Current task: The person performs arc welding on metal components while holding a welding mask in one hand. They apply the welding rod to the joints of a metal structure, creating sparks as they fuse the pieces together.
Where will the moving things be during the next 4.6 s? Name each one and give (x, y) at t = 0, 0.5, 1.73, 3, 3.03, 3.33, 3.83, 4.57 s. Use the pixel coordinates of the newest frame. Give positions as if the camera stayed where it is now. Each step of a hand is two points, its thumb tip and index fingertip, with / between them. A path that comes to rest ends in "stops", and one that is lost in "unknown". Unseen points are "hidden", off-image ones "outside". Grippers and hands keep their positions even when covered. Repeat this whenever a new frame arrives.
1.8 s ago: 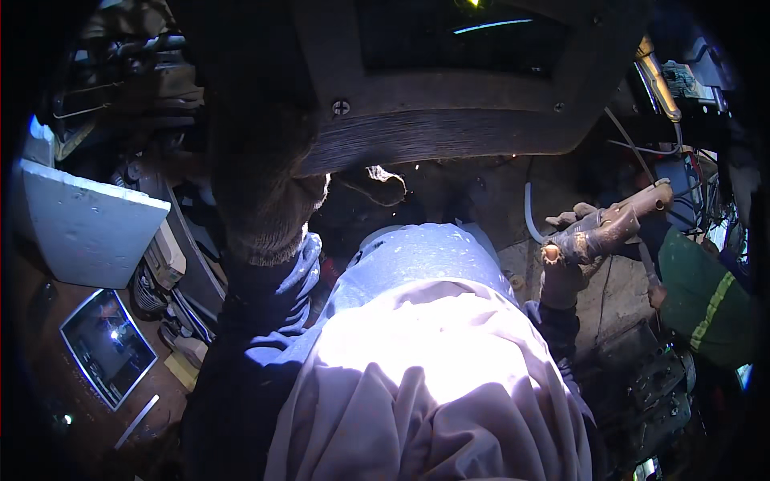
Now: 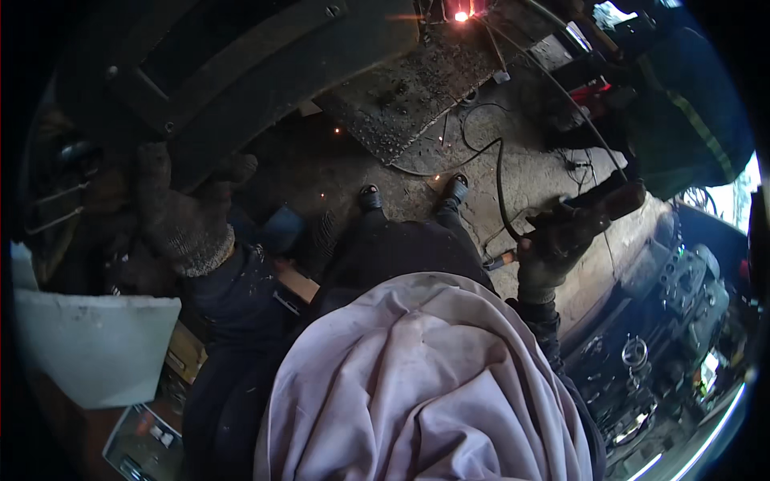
handheld welding mask: (223, 66) (259, 66) (378, 96) (189, 43) (187, 43) (179, 80) (201, 97) (214, 92)
electrode holder with welding rod: (590, 216) (550, 252) (548, 248) (580, 236) (582, 232) (593, 199) (592, 181) (586, 177)
left hand: (157, 165)/(170, 131) (165, 134)/(175, 110) (279, 145)/(259, 113) (103, 157)/(115, 132) (103, 160)/(117, 134) (132, 202)/(134, 168) (147, 246)/(153, 189) (153, 224)/(151, 177)
right hand: (522, 237)/(591, 210) (474, 253)/(549, 242) (474, 258)/(561, 240) (503, 245)/(567, 227) (507, 245)/(570, 225) (534, 230)/(587, 194) (545, 216)/(583, 172) (540, 218)/(577, 171)

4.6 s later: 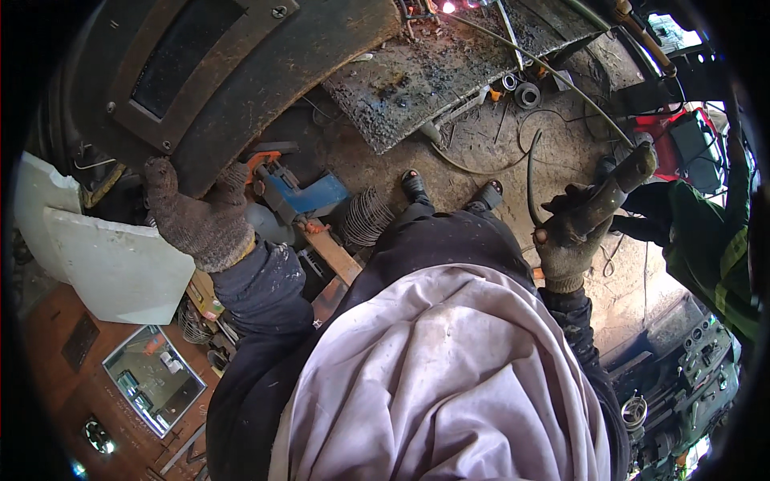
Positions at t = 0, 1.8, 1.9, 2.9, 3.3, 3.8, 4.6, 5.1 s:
handheld welding mask: (217, 72) (385, 87) (386, 86) (282, 89) (198, 94) (255, 86) (365, 109) (302, 101)
electrode holder with welding rod: (605, 196) (603, 196) (607, 196) (616, 197) (614, 190) (611, 176) (604, 182) (616, 187)
left hand: (156, 169)/(166, 134) (301, 171)/(268, 148) (297, 173)/(266, 152) (217, 161)/(195, 128) (153, 190)/(153, 158) (178, 190)/(183, 142) (260, 189)/(237, 130) (241, 172)/(200, 165)
right hand: (537, 229)/(601, 188) (559, 225)/(599, 186) (558, 224)/(599, 187) (536, 220)/(591, 187) (541, 226)/(608, 182) (547, 213)/(609, 170) (536, 226)/(599, 176) (567, 225)/(601, 177)

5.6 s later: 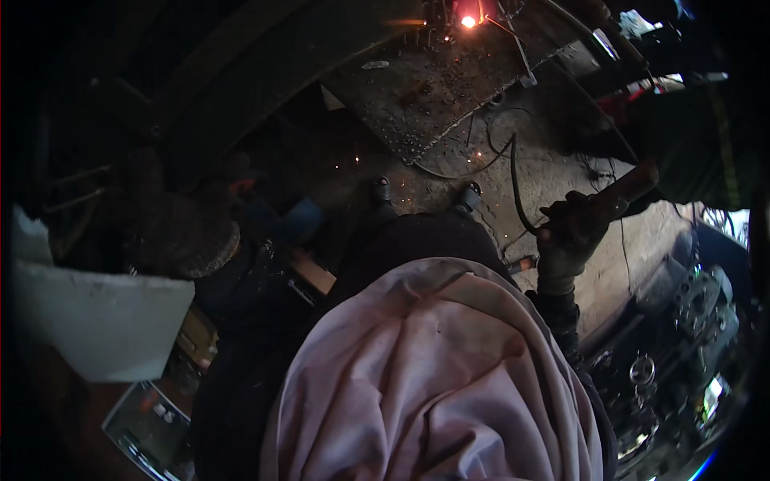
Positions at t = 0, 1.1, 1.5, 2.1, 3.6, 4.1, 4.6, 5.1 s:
handheld welding mask: (229, 72) (234, 58) (248, 54) (346, 88) (343, 84) (214, 50) (208, 51) (231, 78)
electrode holder with welding rod: (608, 201) (545, 258) (546, 250) (543, 247) (545, 246) (563, 256) (585, 216) (591, 187)
left hand: (161, 167)/(146, 136) (146, 135)/(164, 95) (147, 126)/(170, 88) (236, 135)/(224, 106) (213, 127)/(215, 95) (129, 132)/(150, 99) (123, 162)/(143, 124) (152, 198)/(156, 162)
right hand: (538, 230)/(600, 196) (464, 260)/(549, 248) (468, 253)/(549, 239) (464, 259)/(552, 243) (475, 257)/(530, 230) (492, 262)/(556, 247) (521, 239)/(584, 207) (541, 226)/(581, 183)

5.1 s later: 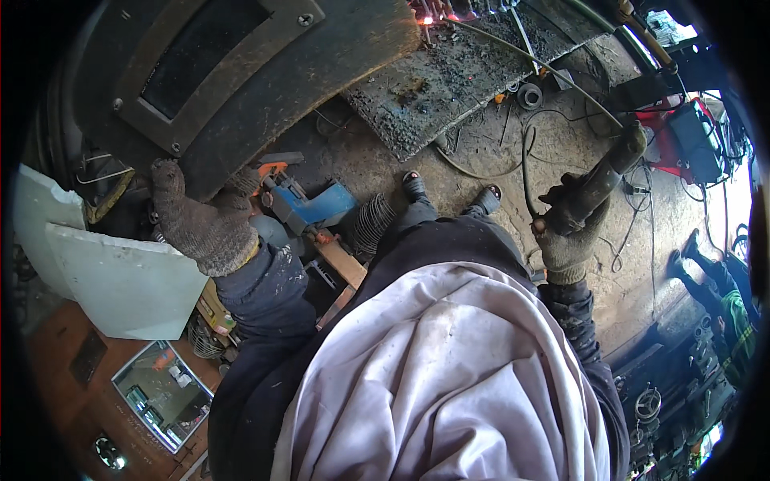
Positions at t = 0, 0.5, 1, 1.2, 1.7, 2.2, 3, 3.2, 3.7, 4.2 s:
handheld welding mask: (229, 72) (331, 75) (251, 78) (337, 85) (384, 86) (377, 87) (213, 85) (219, 59) (236, 40) (293, 66)
electrode holder with welding rod: (598, 183) (599, 183) (596, 181) (596, 180) (595, 178) (598, 180) (597, 208) (572, 232) (518, 253) (508, 240)
left hand: (160, 168)/(169, 141) (207, 143)/(205, 106) (168, 162)/(187, 121) (219, 160)/(221, 117) (307, 169)/(264, 140) (276, 164)/(255, 138) (150, 162)/(166, 127) (155, 133)/(170, 102) (168, 92)/(182, 66) (217, 99)/(210, 75)
right hand: (536, 220)/(590, 179) (531, 221)/(592, 176) (533, 221)/(594, 175) (533, 220)/(591, 174) (529, 222)/(586, 169) (556, 214)/(587, 169) (522, 234)/(597, 202) (490, 239)/(572, 223) (442, 243)/(522, 243) (432, 230)/(512, 234)

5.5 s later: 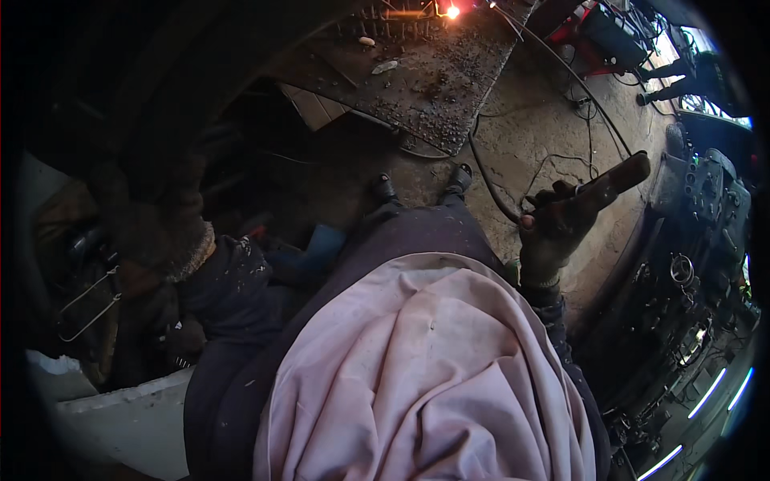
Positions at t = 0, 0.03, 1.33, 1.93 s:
handheld welding mask: (168, 66) (169, 65) (200, 64) (288, 71)
electrode holder with welding rod: (593, 196) (592, 195) (570, 182) (565, 181)
left hand: (101, 174)/(134, 128) (100, 175)/(134, 130) (118, 170)/(138, 125) (178, 158)/(189, 114)
right hand: (522, 214)/(593, 192) (520, 214)/(590, 191) (500, 213)/(566, 179) (498, 209)/(562, 174)

